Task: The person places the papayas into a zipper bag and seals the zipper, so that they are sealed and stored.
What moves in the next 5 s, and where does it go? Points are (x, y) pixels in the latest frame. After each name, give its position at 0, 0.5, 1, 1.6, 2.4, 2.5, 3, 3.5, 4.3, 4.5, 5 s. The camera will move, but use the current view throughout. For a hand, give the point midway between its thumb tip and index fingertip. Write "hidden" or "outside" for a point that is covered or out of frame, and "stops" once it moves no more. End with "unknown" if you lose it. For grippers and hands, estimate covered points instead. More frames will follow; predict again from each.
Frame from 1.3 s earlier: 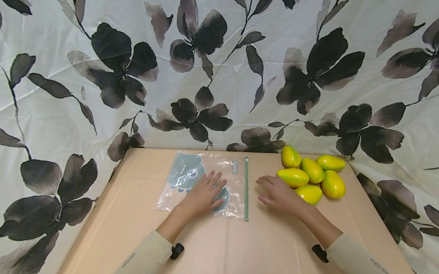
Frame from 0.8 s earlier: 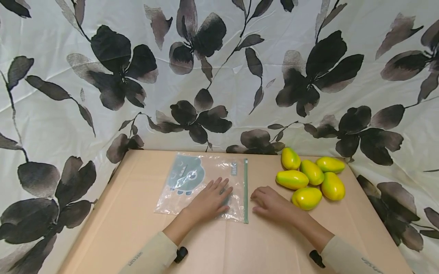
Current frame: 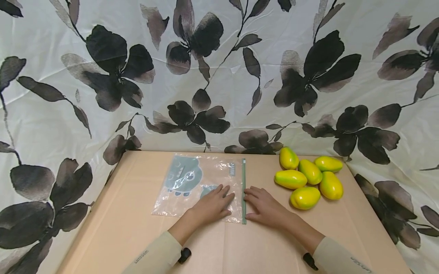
left hand: (232, 204) (232, 204) (232, 203) (233, 198) (239, 190) (239, 191) (238, 189) (235, 190) stops

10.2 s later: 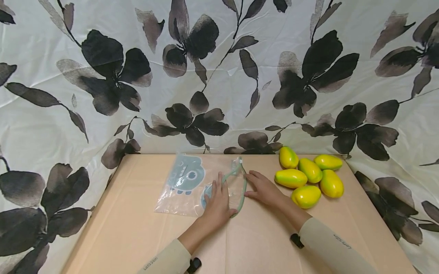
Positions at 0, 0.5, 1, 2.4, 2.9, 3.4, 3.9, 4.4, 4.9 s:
yellow-green papaya: (306, 196) (306, 196) (306, 196) (305, 200) (302, 205) (289, 196) (268, 187) (252, 182) (241, 182)
right hand: (243, 185) (249, 183) (273, 185) (303, 202) (301, 204) (293, 197) (273, 187) (257, 182) (245, 180)

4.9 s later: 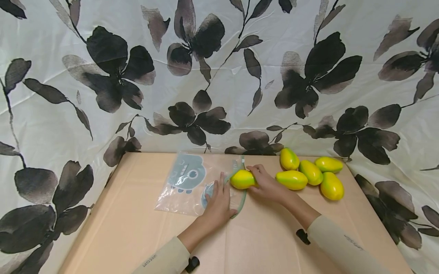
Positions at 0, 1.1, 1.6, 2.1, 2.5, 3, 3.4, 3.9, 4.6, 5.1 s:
yellow-green papaya: (244, 180) (230, 174) (227, 171) (223, 171) stops
yellow-green papaya: (292, 180) (292, 180) (292, 180) (292, 180) (292, 180) (292, 180) (289, 180) (288, 181) (280, 183) (263, 180)
right hand: (247, 178) (241, 177) (241, 174) (246, 176) (260, 176) (284, 177) (289, 181) (288, 183) (279, 183) (263, 181)

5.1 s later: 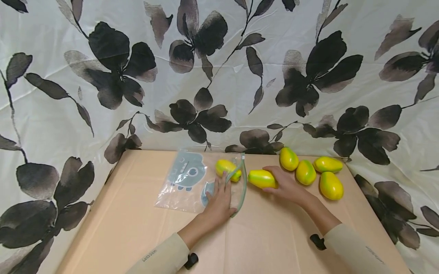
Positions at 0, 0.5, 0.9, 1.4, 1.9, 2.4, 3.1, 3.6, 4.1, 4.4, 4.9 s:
yellow-green papaya: (263, 179) (255, 178) (250, 178) (246, 179) (242, 179) (234, 177) (230, 173) stops
right hand: (263, 180) (254, 178) (249, 178) (251, 179) (245, 180) (242, 178) (242, 171) (246, 173) (268, 173) (290, 173) (326, 175)

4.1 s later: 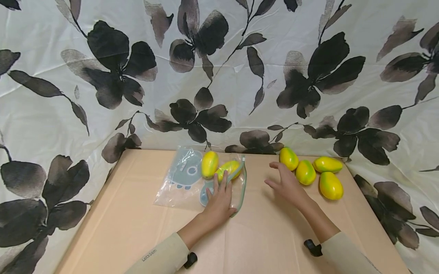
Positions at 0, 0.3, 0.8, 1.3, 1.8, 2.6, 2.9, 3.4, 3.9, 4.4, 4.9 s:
yellow-green papaya: (331, 186) (331, 186) (331, 186) (331, 188) (331, 189) (327, 182) (314, 179) (288, 178) (268, 180) (254, 182) (247, 181)
right hand: (268, 173) (290, 172) (325, 174) (331, 183) (331, 189) (329, 184) (315, 181) (290, 181) (272, 183) (257, 183) (251, 179)

